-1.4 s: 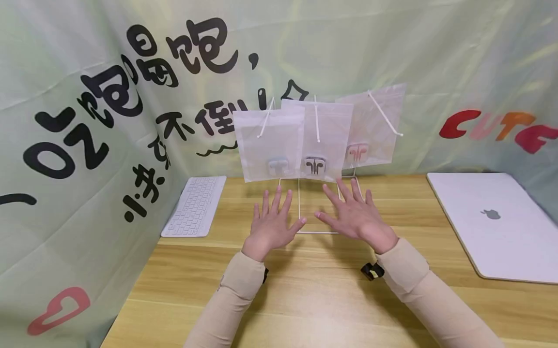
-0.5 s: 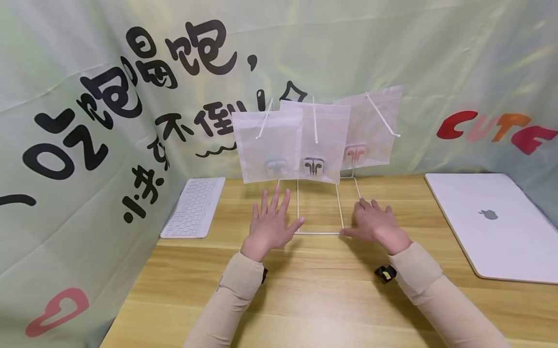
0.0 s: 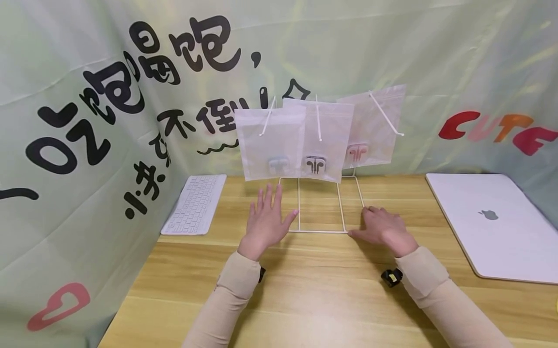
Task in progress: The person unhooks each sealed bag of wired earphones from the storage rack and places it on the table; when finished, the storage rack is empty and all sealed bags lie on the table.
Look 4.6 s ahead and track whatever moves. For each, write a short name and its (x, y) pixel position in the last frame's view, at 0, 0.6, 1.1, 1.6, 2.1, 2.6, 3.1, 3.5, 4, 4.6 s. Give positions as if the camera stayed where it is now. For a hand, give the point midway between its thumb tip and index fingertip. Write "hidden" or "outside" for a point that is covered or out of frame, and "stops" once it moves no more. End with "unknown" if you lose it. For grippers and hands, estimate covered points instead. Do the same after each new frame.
sealed bag with light blue earphones: (269, 144) (269, 144) (269, 144) (270, 144) (270, 145) (269, 149) (269, 155) (268, 159) (266, 165) (265, 172)
left hand: (293, 198) (257, 164) (245, 151) (249, 150) (251, 157) (250, 161) (252, 168) (251, 173) (250, 180) (247, 186)

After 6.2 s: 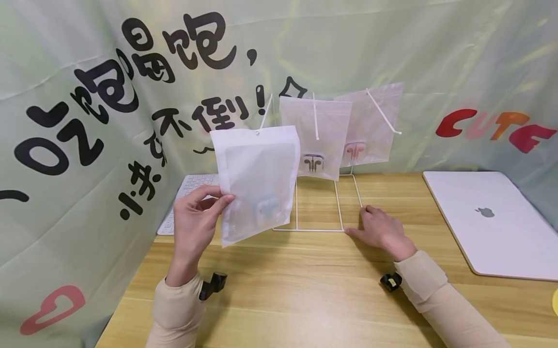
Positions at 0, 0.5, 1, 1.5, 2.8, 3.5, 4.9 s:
sealed bag with light blue earphones: (255, 183) (256, 183) (253, 212) (247, 207) (246, 214) stops
left hand: (235, 196) (230, 203) (224, 225) (220, 213) (222, 212) (221, 216) (283, 159)

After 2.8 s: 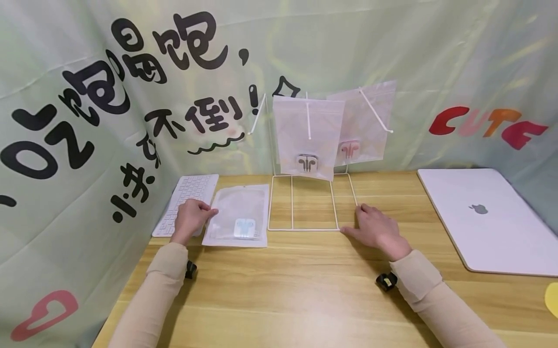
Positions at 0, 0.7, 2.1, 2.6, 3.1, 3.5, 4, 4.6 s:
sealed bag with black earphones: (308, 137) (308, 137) (308, 137) (306, 138) (308, 138) (306, 140) (305, 144) (306, 152)
left hand: (217, 213) (216, 217) (277, 158) (288, 152) (290, 155) (291, 157) (291, 164) (292, 174)

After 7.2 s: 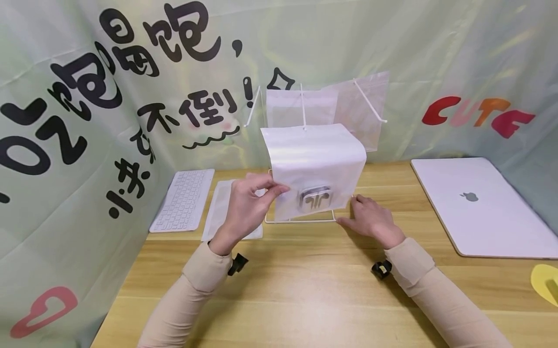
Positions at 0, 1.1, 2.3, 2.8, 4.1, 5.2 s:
sealed bag with black earphones: (316, 171) (315, 203) (302, 261) (300, 272) (297, 279) (297, 279)
left hand: (293, 190) (289, 228) (280, 271) (275, 280) (270, 288) (268, 254)
right hand: (350, 210) (361, 209) (350, 209) stops

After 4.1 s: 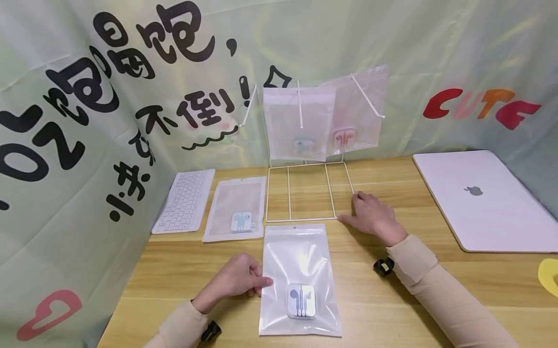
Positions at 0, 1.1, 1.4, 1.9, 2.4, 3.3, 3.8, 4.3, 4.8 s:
left hand: (271, 287) (267, 254) (277, 227) (282, 211) (280, 219) (279, 219) (279, 219) (280, 219) (280, 213)
right hand: (351, 207) (351, 206) (351, 207) (351, 207) (351, 207) (344, 179) (337, 153) (331, 142) (327, 134)

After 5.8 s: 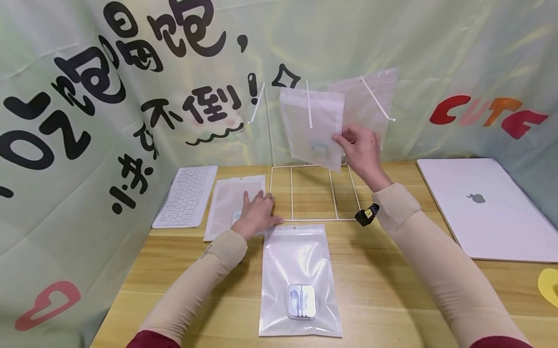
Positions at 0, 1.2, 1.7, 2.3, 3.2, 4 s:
sealed bag with teal earphones: (313, 128) (317, 155) (318, 157) (318, 163) (372, 182) (410, 185)
right hand: (340, 136) (352, 164) (355, 167) (362, 178) (414, 193) (449, 184)

